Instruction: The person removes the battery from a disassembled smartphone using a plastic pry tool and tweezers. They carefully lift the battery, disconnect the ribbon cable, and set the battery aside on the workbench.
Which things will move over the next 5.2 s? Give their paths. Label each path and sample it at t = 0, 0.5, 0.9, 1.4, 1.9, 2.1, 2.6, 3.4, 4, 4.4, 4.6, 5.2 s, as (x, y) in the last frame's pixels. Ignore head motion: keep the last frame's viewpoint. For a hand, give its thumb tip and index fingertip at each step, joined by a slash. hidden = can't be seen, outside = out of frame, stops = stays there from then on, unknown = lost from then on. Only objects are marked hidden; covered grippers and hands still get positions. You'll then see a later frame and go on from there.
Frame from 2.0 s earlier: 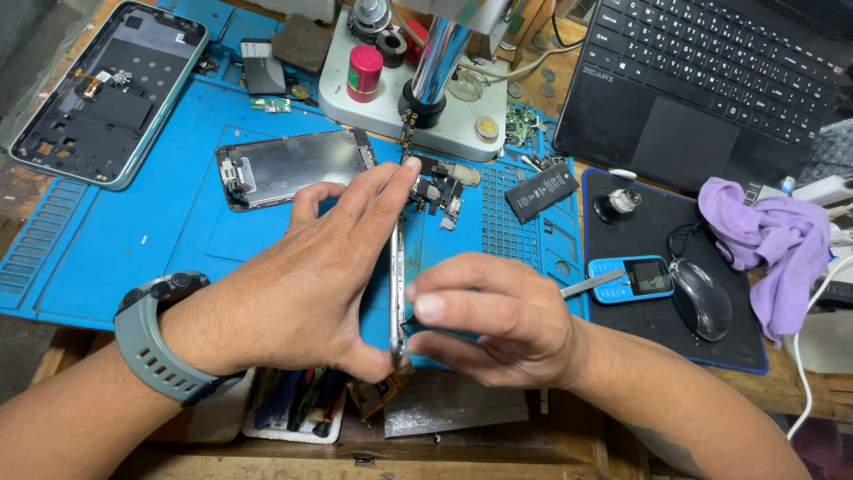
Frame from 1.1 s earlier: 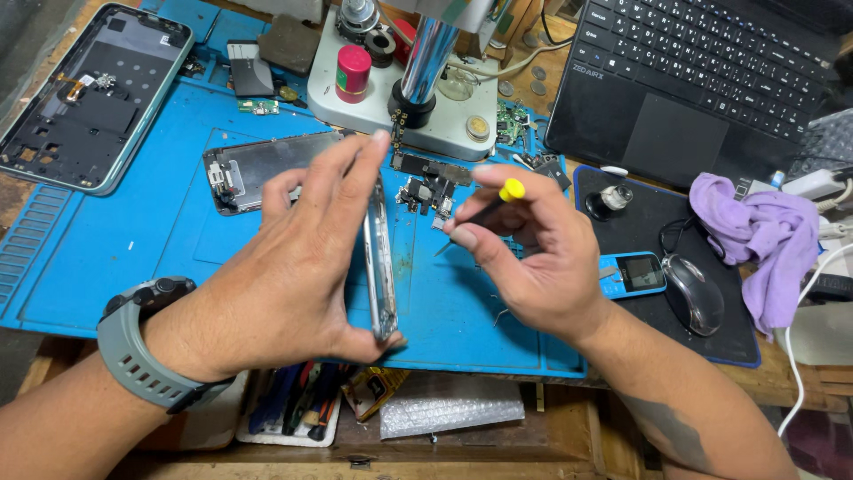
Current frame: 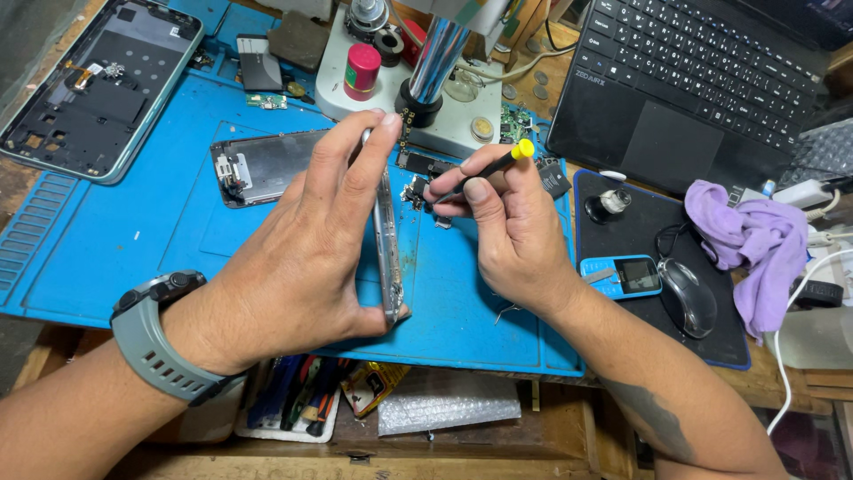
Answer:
black screwdriver with yellow cap: (480, 175) (478, 213) (442, 260) (462, 270) hidden hidden hidden hidden hidden hidden hidden hidden
left hand: (390, 312)/(393, 115) (385, 309)/(396, 128) (391, 311)/(390, 118) (390, 317)/(368, 118) (391, 325)/(374, 115) (389, 326)/(378, 117) (386, 326)/(378, 120) (388, 324)/(379, 118) (390, 320)/(378, 118) (403, 327)/(382, 116) (403, 327)/(383, 118) (389, 323)/(384, 120)
right hand: (471, 183)/(463, 171) (468, 218)/(462, 210) (448, 267)/(413, 225) (449, 285)/(460, 250) (424, 309)/(428, 279) (423, 308)/(429, 281) (422, 307)/(424, 284) (421, 324)/(409, 310) (435, 306)/(404, 307) (424, 323)/(394, 325) (424, 325)/(398, 323) (423, 304)/(405, 296)

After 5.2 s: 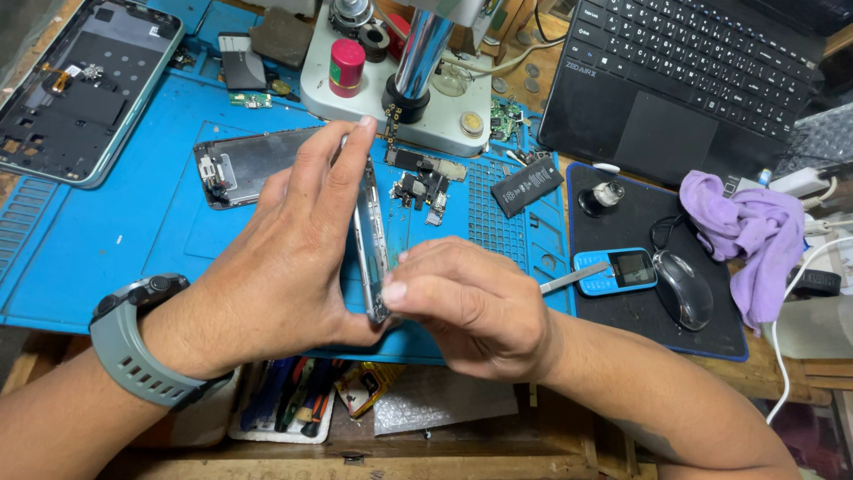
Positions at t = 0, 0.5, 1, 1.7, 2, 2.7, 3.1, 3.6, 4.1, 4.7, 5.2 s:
black screwdriver with yellow cap: hidden (414, 285) (411, 295) (407, 310) (405, 317) hidden hidden hidden hidden hidden hidden
left hand: (377, 323)/(363, 119) (390, 322)/(358, 117) (379, 324)/(370, 122) (375, 322)/(369, 123) (398, 334)/(366, 121) (399, 331)/(363, 122) (395, 331)/(361, 121) (394, 332)/(361, 124) (395, 335)/(363, 124) (402, 333)/(366, 124) (392, 330)/(363, 124)
right hand: (408, 304)/(387, 297) (410, 290)/(424, 265) (405, 306)/(409, 290) (402, 318)/(400, 305) (393, 341)/(380, 337) (398, 338)/(371, 340) (401, 340)/(373, 337) (396, 340)/(367, 340) (401, 331)/(367, 334) (403, 329)/(376, 334) (409, 316)/(377, 320)

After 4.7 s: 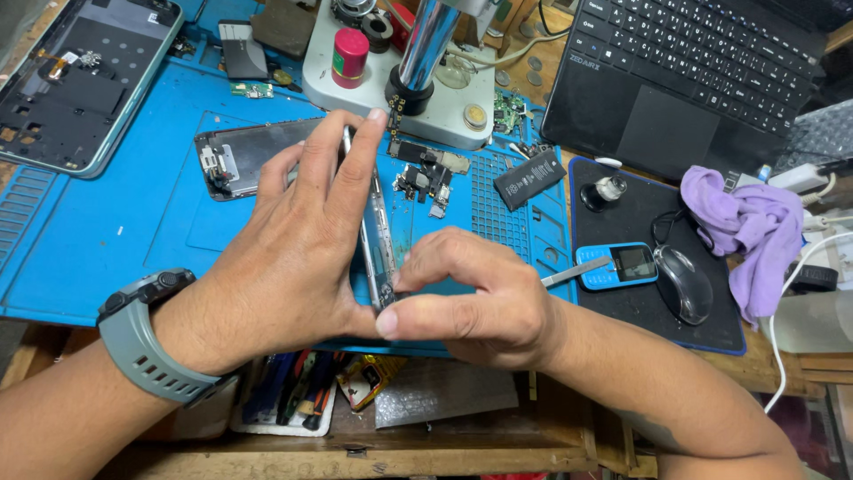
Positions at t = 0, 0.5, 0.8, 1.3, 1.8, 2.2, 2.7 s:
silver smartphone housing: (375, 224) (375, 227) (374, 222) (372, 224) (381, 234) (388, 262) (390, 271)
black screwdriver with yellow cap: hidden hidden hidden hidden (489, 230) (450, 246) (483, 212)
left hand: (407, 326)/(376, 115) (397, 322)/(373, 115) (403, 321)/(368, 113) (385, 316)/(367, 114) (390, 323)/(387, 125) (393, 367)/(396, 138) (394, 373)/(409, 152)
right hand: (410, 321)/(384, 324) (416, 308)/(386, 310) (421, 313)/(384, 319) (420, 298)/(401, 294) (491, 240)/(527, 188) (443, 265)/(423, 217) (470, 223)/(447, 205)

